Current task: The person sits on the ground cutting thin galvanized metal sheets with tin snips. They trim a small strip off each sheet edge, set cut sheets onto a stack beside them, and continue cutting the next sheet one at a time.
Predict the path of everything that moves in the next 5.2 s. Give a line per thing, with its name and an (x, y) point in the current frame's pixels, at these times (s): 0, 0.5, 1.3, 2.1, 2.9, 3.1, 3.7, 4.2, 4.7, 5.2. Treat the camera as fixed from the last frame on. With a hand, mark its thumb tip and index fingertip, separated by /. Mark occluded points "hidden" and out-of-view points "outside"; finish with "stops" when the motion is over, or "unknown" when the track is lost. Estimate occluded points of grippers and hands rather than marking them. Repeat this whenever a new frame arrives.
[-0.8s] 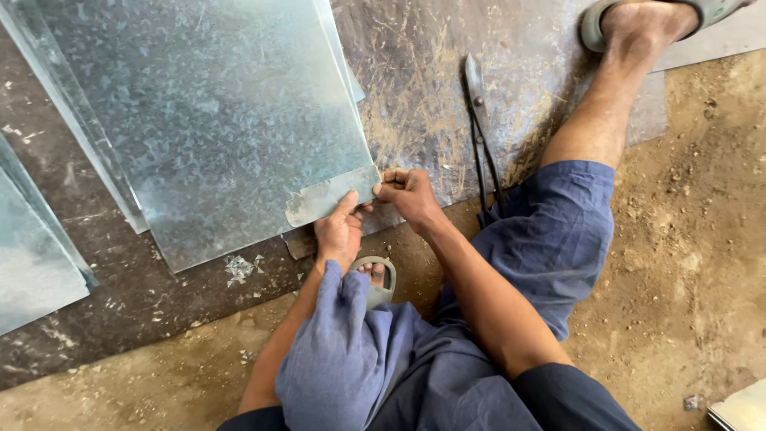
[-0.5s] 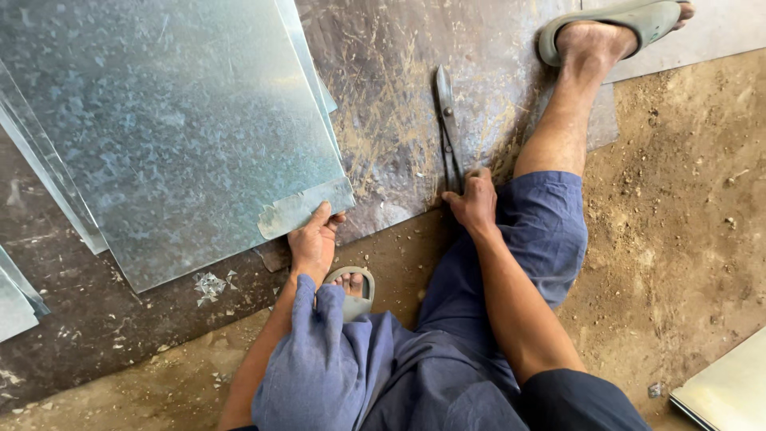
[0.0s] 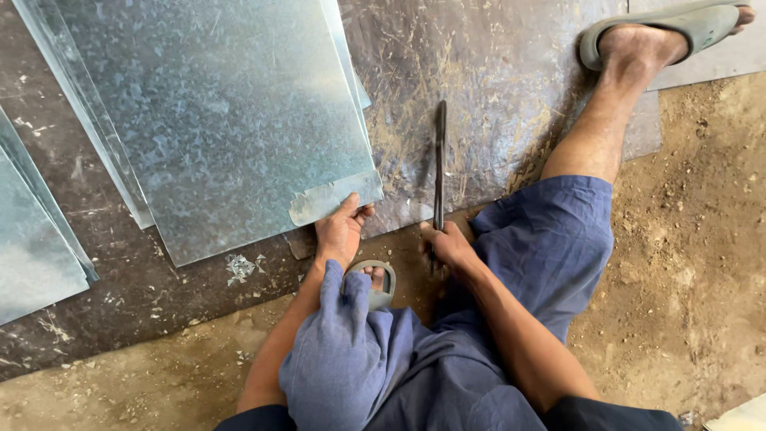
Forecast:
long black tin snips: (439, 182) (408, 229) (403, 225) (399, 215) (413, 233) (438, 208) (406, 218) (381, 215) (378, 209) (375, 227)
large galvanized metal sheet: (221, 110) (226, 110) (228, 118) (227, 121) (218, 114) (200, 119) (256, 121) (258, 127) stops
small notched metal template strip: (335, 198) (340, 176) (340, 178) (325, 169) (320, 169) (293, 178) (261, 191) stops
left hand: (354, 195)/(351, 185) (361, 173)/(364, 164) (359, 173)/(364, 168) (334, 164)/(358, 162) (334, 164)/(335, 157) (318, 182)/(309, 163) (273, 199)/(274, 197) stops
right hand: (423, 224)/(423, 246) (415, 284)/(406, 289) (410, 273)/(426, 295) (405, 262)/(413, 282) (428, 280)/(414, 284) (440, 264)/(434, 261) (443, 231)/(445, 220) (416, 221)/(428, 220) (415, 209)/(445, 209) (405, 239)/(412, 221)

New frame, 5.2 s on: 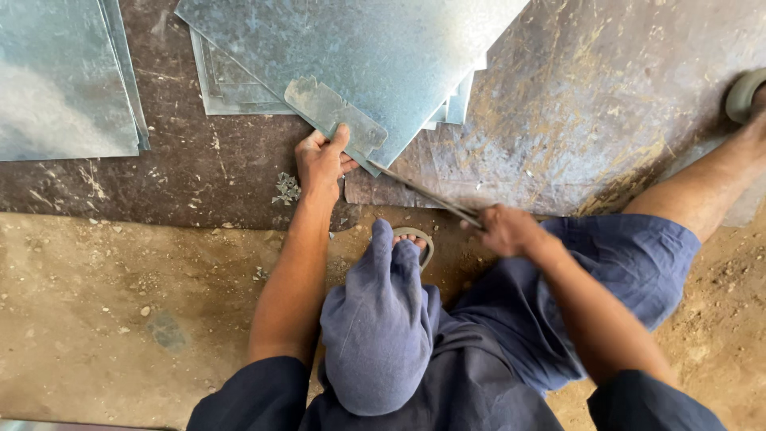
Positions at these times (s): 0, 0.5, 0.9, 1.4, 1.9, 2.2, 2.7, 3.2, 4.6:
long black tin snips: (431, 196) (549, 161) (589, 152) stops
large galvanized metal sheet: (357, 50) (380, 19) (425, 13) (420, 24) (423, 20) (425, 20) outside outside (374, 10)
small notched metal template strip: (336, 115) (369, 117) (424, 129) (425, 128) (423, 127) (424, 127) (436, 133) (400, 178) (416, 191)
left hand: (344, 129)/(348, 133) (376, 127)/(378, 131) (419, 155)/(424, 167) (360, 201)/(364, 168) (312, 198)/(304, 171) (284, 162)/(286, 148) (432, 143)/(449, 128) (385, 123)/(373, 61) (410, 188)/(420, 181)
right hand: (459, 220)/(468, 205) (524, 205)/(523, 225) (475, 138)/(470, 148) (464, 141)/(455, 145) (464, 142)/(457, 145) (463, 141)/(457, 146) (505, 124)/(471, 129) (501, 138)/(502, 124) (460, 156)/(460, 152)

